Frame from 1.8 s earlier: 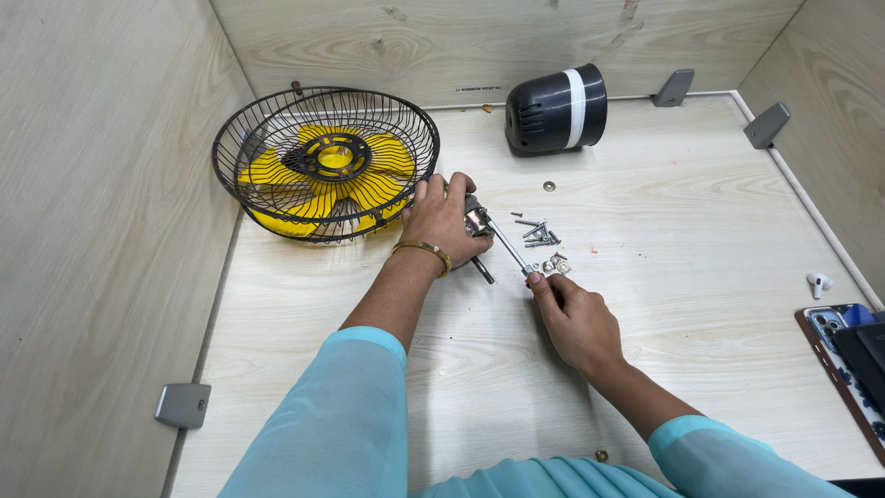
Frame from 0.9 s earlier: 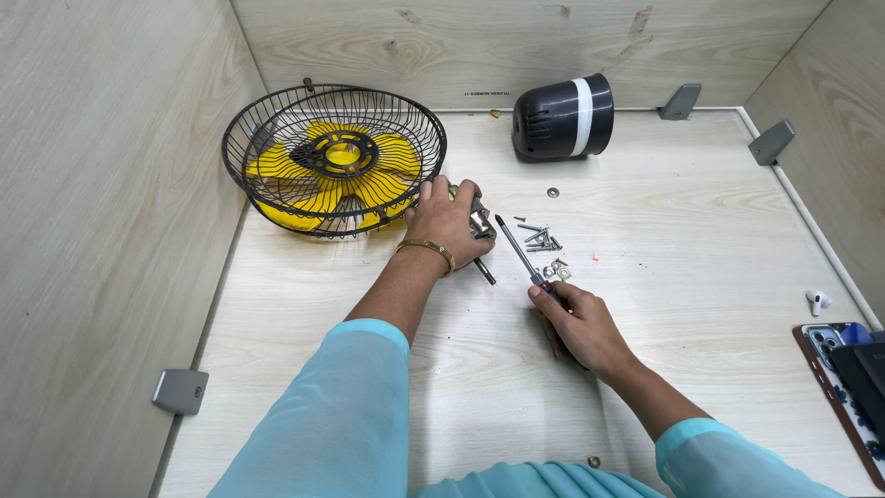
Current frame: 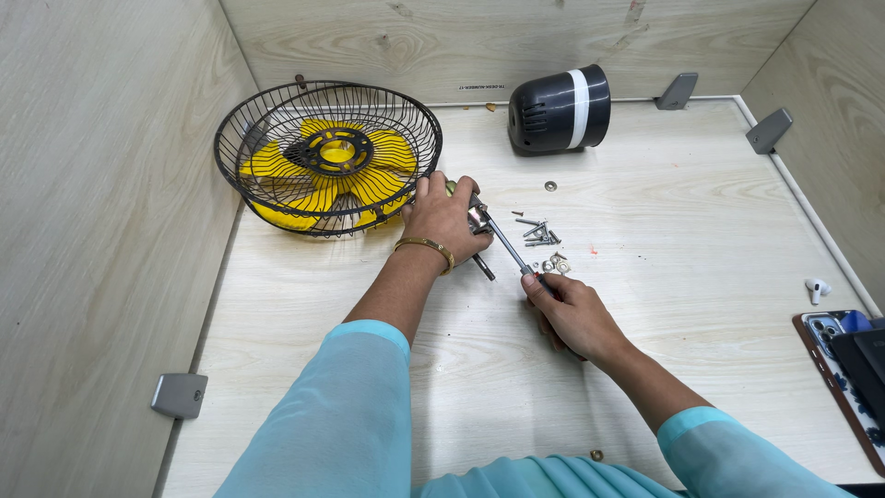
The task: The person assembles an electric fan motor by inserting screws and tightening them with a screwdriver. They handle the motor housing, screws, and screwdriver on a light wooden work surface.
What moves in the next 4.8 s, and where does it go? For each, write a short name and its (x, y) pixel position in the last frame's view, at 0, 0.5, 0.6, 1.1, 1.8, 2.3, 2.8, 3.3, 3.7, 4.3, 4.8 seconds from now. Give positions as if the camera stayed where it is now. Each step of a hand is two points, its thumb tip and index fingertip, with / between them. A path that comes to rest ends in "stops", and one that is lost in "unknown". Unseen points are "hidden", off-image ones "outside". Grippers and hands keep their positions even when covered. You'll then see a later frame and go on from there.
black and red screwdriver: (534, 278) (537, 291) (536, 290) (535, 284) (545, 278) (546, 275) (554, 270) stops
left hand: (490, 248)/(476, 199) (489, 247)/(475, 198) (489, 248)/(476, 198) (489, 247)/(475, 199) (489, 250)/(470, 192) (485, 253)/(467, 175) (482, 256)/(464, 181) (484, 256)/(468, 196) stops
right hand: (524, 277)/(533, 316) (527, 264)/(522, 314) (526, 264)/(523, 313) (520, 303)/(535, 294) (529, 293)/(542, 296) (527, 286)/(542, 293) (534, 271)/(550, 273) (543, 268)/(551, 283) (539, 257)/(543, 286) (535, 266)/(546, 291) (537, 269)/(551, 286)

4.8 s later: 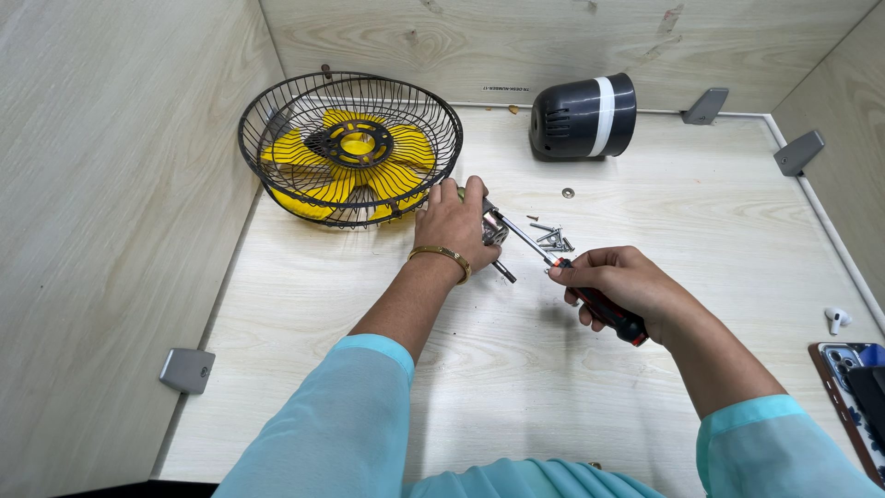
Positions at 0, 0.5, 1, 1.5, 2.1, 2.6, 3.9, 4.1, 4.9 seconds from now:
black and red screwdriver: (567, 271) (564, 273) (564, 275) (596, 253) (518, 140) (591, 179) (564, 257) (559, 278) (553, 279)
metal fan motor with shaft: (481, 225) (480, 226) (480, 226) (483, 228) (464, 217) (464, 217) (485, 243) (483, 232) (482, 230)
left hand: (497, 258)/(483, 198) (496, 258)/(480, 198) (497, 258)/(483, 197) (517, 229)/(486, 162) (543, 227)/(527, 217) (556, 250)/(528, 209) (502, 274)/(478, 202) stops
right hand: (552, 270)/(564, 288) (547, 279)/(563, 290) (537, 284)/(557, 301) (582, 245)/(567, 255) (517, 135)/(499, 141) (588, 196)/(575, 186) (565, 270)/(556, 274) (560, 290)/(553, 299) (557, 293)/(560, 288)

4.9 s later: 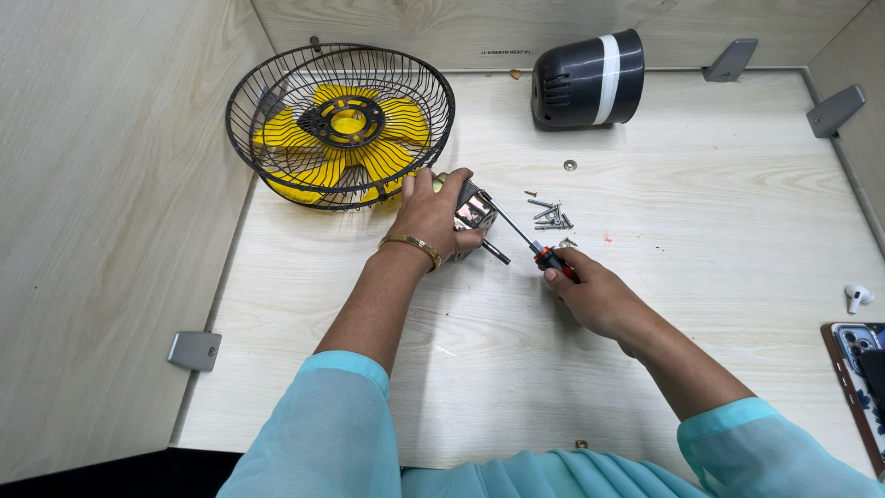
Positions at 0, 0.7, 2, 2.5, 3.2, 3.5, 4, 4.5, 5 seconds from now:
black and red screwdriver: (546, 259) (548, 257) (564, 252) (561, 254) (548, 267) (545, 269) (545, 266) (544, 276) (547, 273)
left hand: (487, 250)/(468, 178) (482, 245)/(467, 176) (475, 246)/(465, 177) (474, 248)/(458, 173) (470, 248)/(467, 181) (465, 251)/(462, 174) (479, 255)/(465, 170) stops
right hand: (548, 274)/(554, 267) (548, 271)/(559, 263) (567, 241)/(569, 262) (550, 265)/(564, 265) (551, 251)/(539, 272) (543, 262)/(538, 282) (532, 273)/(544, 283) (540, 258)/(531, 288) (528, 282)/(537, 297)

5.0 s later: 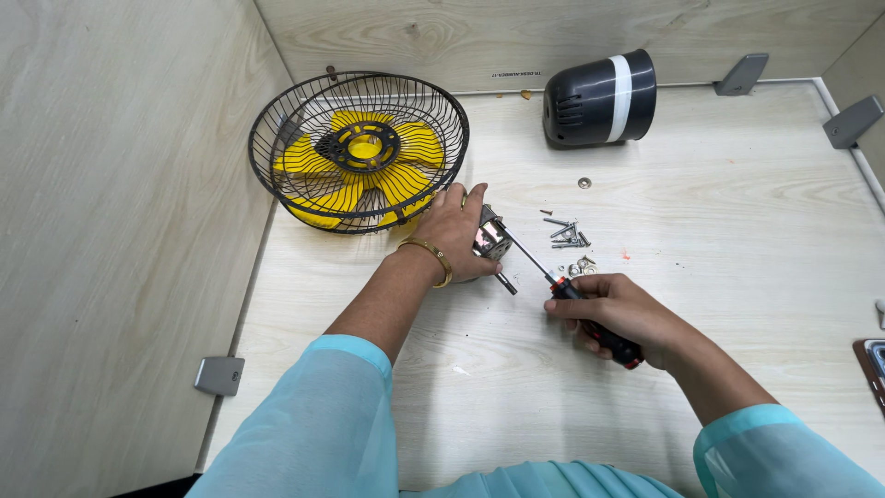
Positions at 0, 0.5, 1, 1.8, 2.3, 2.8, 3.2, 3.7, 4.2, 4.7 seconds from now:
black and red screwdriver: (568, 293) (583, 236) (556, 242) (564, 297) (565, 291) (561, 279) (560, 288) (555, 280) (565, 272) (561, 267)
metal fan motor with shaft: (481, 237) (460, 231) (460, 231) (478, 237) (476, 237) (470, 249) (477, 237) stops
left hand: (497, 279)/(479, 185) (592, 211)/(543, 191) (546, 206)/(570, 207) (492, 269)/(471, 197) (491, 274)/(470, 197) (498, 277)/(423, 209) (501, 266)/(454, 196) (488, 271)/(442, 200) stops
right hand: (550, 303)/(558, 317) (568, 240)/(564, 254) (574, 231)/(544, 256) (554, 310)/(570, 291) (553, 304)/(568, 291) (549, 294)/(563, 274) (549, 308)/(561, 291) (549, 301)/(561, 281) (558, 293)/(569, 271) (556, 287)/(568, 271)

